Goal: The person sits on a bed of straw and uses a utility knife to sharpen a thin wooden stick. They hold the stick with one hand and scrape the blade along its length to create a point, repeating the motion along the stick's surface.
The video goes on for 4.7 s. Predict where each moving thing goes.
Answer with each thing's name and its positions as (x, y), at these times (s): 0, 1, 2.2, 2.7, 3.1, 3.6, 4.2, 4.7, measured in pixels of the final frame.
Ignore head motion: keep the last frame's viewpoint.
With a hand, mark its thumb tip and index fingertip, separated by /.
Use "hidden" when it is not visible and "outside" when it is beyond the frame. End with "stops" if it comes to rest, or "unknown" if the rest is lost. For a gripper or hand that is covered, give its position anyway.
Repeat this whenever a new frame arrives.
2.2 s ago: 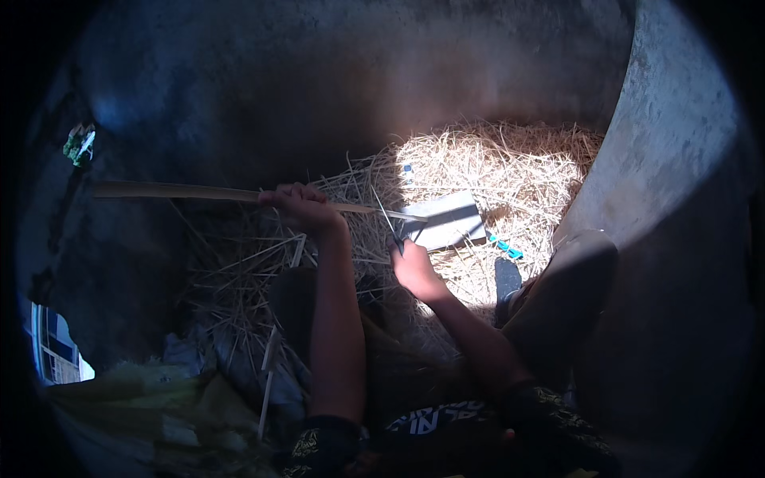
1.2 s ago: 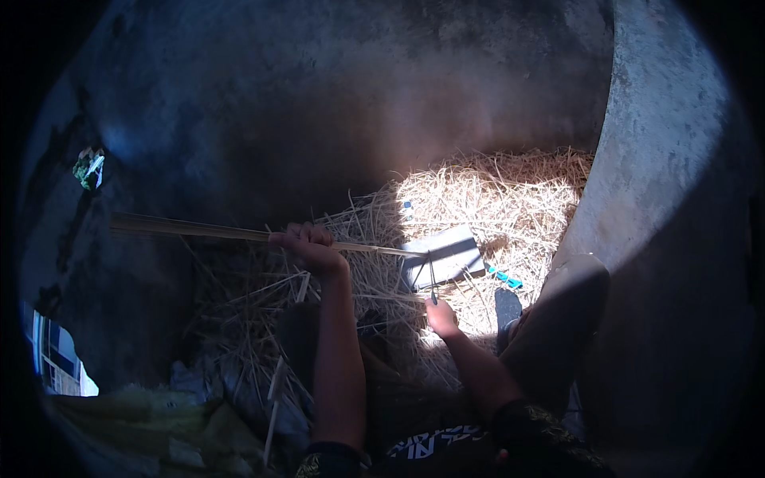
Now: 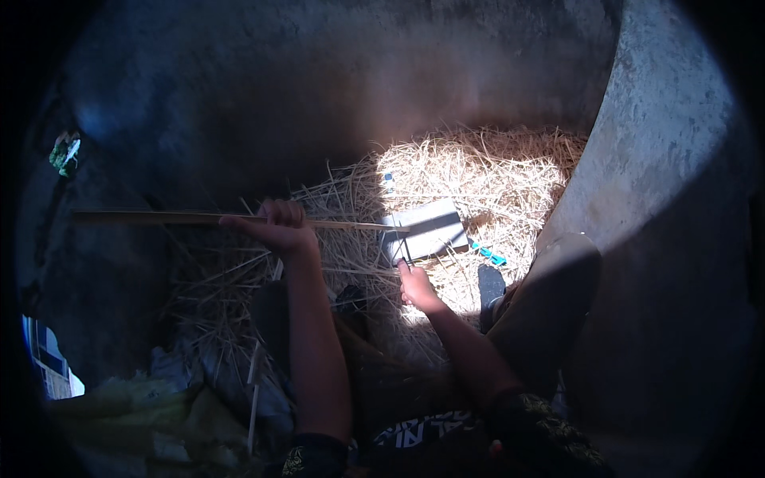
thin wooden stick: (245, 220) (248, 210) (246, 193) (262, 185) (241, 191) (253, 162) (278, 165) (283, 170)
large dark-bladed knife: (403, 249) (369, 225) (437, 203) (491, 151) (516, 177) (524, 170) (531, 143) (458, 214)
left hand: (218, 223)/(271, 225) (222, 217)/(274, 224) (248, 193)/(274, 181) (276, 193)/(290, 195) (269, 206)/(283, 206) (275, 182)/(286, 187) (289, 177)/(298, 182) (292, 170)/(302, 172)
right hand: (399, 259)/(404, 284) (374, 245)/(382, 267) (430, 229)/(436, 237) (504, 176)/(513, 180) (522, 228)/(526, 228) (540, 218)/(541, 219) (527, 193)/(521, 202) (452, 262)/(451, 274)

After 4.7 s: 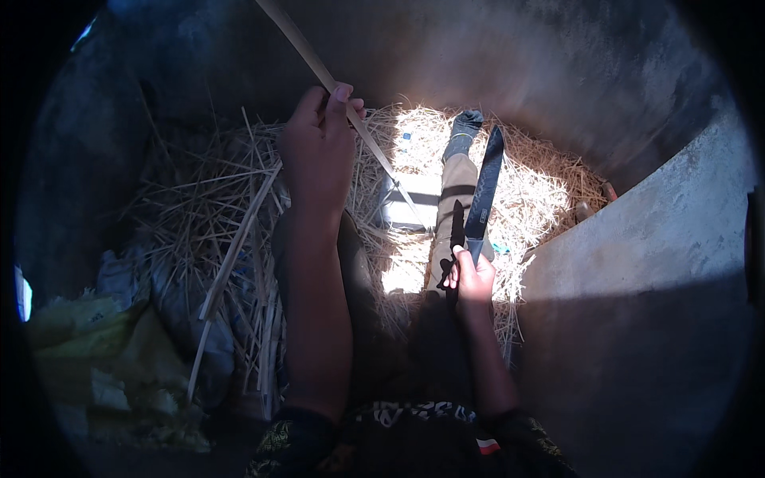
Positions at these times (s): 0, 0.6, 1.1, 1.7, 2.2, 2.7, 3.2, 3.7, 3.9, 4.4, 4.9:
thin wooden stick: (331, 86) (363, 89) (383, 94) (387, 82) (363, 83) (351, 82) (323, 85) (316, 87) (320, 85) (346, 88) (353, 78)
large dark-bladed knife: (483, 203) (444, 203) (492, 216) (437, 208) (429, 236) (421, 180) (403, 202) (406, 207) (399, 203) (409, 197) (427, 204)
left hand: (345, 90)/(350, 97) (366, 91)/(381, 95) (394, 104)/(406, 111) (401, 107)/(404, 109) (380, 105)/(388, 111) (366, 105)/(377, 110) (349, 103)/(351, 107) (348, 96)/(346, 104) (355, 97)/(349, 104) (377, 96)/(382, 107) (356, 88)/(375, 105)
right hand: (459, 248)/(454, 260) (434, 254)/(431, 262) (436, 251)/(430, 262) (420, 248)/(415, 253) (415, 252)/(416, 260) (410, 234)/(401, 242) (397, 225)/(396, 236) (400, 235)/(395, 245) (398, 238)/(396, 245) (410, 233)/(409, 247) (428, 233)/(424, 252)

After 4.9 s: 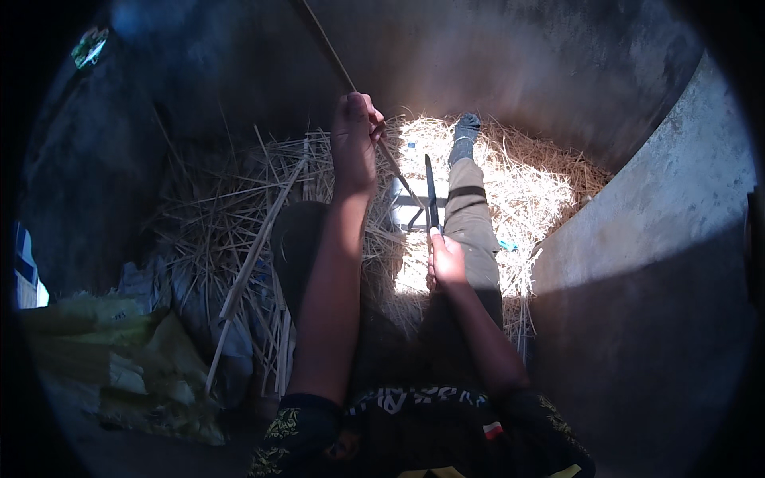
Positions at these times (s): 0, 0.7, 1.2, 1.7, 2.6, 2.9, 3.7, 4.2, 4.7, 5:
thin wooden stick: (353, 88) (389, 97) (363, 101) (355, 99) (347, 94) (332, 99) (342, 104) (255, 125) (329, 102) (339, 93)
large dark-bladed knife: (433, 203) (465, 189) (473, 190) (425, 193) (409, 207) (422, 185) (433, 179) (441, 189) (420, 209) (470, 201)
left hand: (355, 97)/(374, 111) (393, 105)/(406, 135) (355, 119)/(388, 145) (339, 114)/(376, 144) (330, 117)/(368, 146) (322, 117)/(361, 144) (324, 110)/(363, 137) (250, 136)/(307, 141) (315, 109)/(354, 134) (326, 110)/(363, 136)
right hand: (435, 230)/(433, 248) (441, 229)/(442, 249) (429, 232)/(430, 245) (419, 232)/(419, 242) (413, 238)/(417, 247) (423, 224)/(424, 230) (417, 217)/(419, 219) (435, 220)/(436, 234) (425, 230)/(428, 241) (430, 226)/(430, 226)

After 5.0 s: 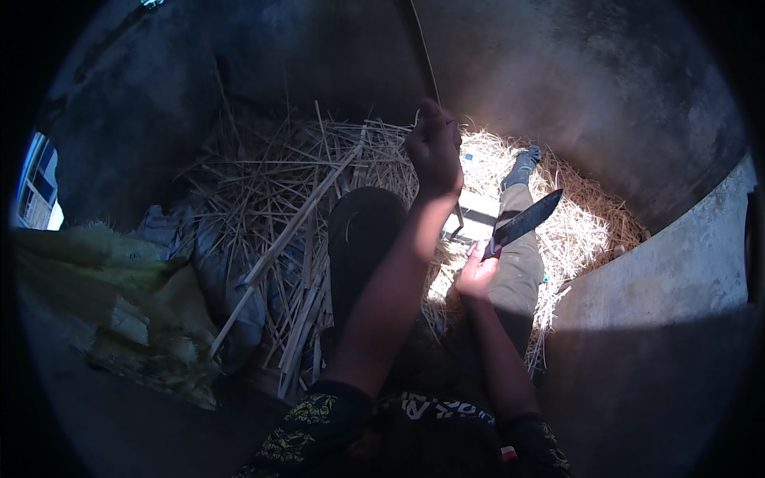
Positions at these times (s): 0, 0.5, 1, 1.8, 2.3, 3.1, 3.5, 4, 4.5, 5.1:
thin wooden stick: (434, 91) (431, 94) (412, 90) (400, 94) (396, 88) (396, 92) (406, 88) (410, 98) (398, 100) (402, 102)
large dark-bladed knife: (520, 225) (473, 229) (450, 233) (487, 194) (452, 233) (460, 203) (455, 244) (517, 166) (450, 240) (530, 167)
left hand: (420, 104)/(445, 138) (410, 101)/(436, 135) (394, 93)/(423, 130) (385, 99)/(414, 133) (385, 93)/(414, 128) (381, 97)/(412, 130) (388, 97)/(419, 131) (391, 97)/(423, 130) (375, 99)/(411, 133) (384, 104)/(420, 138)
right hand: (477, 240)/(476, 241) (456, 247)/(455, 256) (449, 258)/(450, 273) (479, 238)/(477, 245) (448, 257)/(450, 271) (458, 237)/(458, 246) (447, 266)/(447, 273) (486, 218)/(487, 219) (444, 264)/(447, 275) (484, 217)/(482, 225)

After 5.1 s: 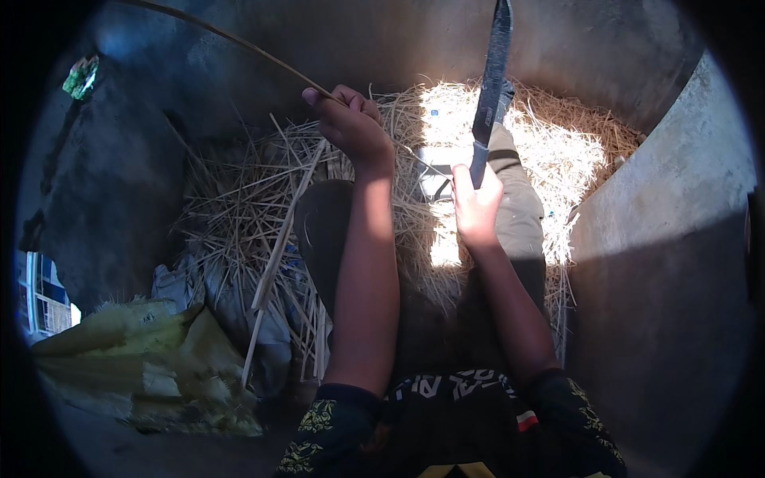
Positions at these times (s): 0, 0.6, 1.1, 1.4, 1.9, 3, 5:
thin wooden stick: (317, 86) (328, 86) (316, 84) (326, 87) (292, 83) (318, 62) (329, 147)
large dark-bladed knife: (489, 102) (506, 122) (439, 190) (486, 126) (455, 194) (504, 113) (450, 201)
left hand: (299, 96)/(351, 113) (308, 98)/(361, 117) (299, 96)/(350, 112) (302, 94)/(353, 109) (302, 79)/(334, 119) (322, 62)/(355, 85) (201, 135)/(251, 144)
right hand: (457, 168)/(457, 178) (478, 173)/(480, 182) (440, 216)/(449, 222) (445, 184)/(447, 185) (446, 219)/(449, 231) (480, 178)/(464, 190) (538, 228)/(545, 211)

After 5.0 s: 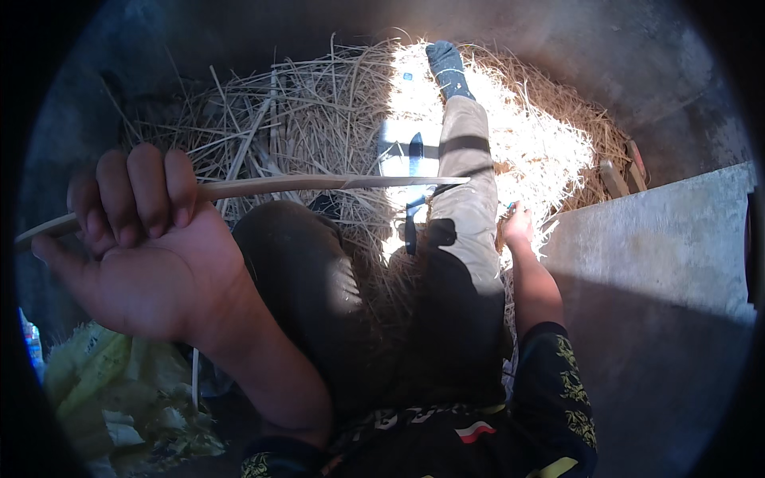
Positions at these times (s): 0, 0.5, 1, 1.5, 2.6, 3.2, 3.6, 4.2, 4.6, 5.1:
thin wooden stick: (233, 188) (234, 183) (211, 196) (131, 215) (470, 193) (509, 192) (549, 220) (471, 62) (394, 35) (365, 27)
turquoise utility knife: (510, 208) (508, 217) (520, 275) (553, 285) (570, 185) (602, 201) (620, 213) (423, 205) (368, 228) (378, 195)
left hand: (44, 235)/(99, 238) (42, 235)/(99, 235) (52, 242)/(103, 237) (74, 191)/(146, 199) (514, 269)/(508, 233) (431, 259)/(405, 190) (326, 333)/(315, 312) (337, 317)/(343, 329) (331, 308)/(340, 321) (336, 290)/(348, 300)
right hand: (508, 224)/(518, 206) (505, 221)/(519, 200) (520, 280)/(530, 268) (541, 291)/(538, 285) (559, 157)/(546, 142) (583, 180)/(580, 194) (615, 189)/(599, 164) (419, 193)/(436, 205) (373, 189)/(392, 211) (395, 141)/(408, 176)

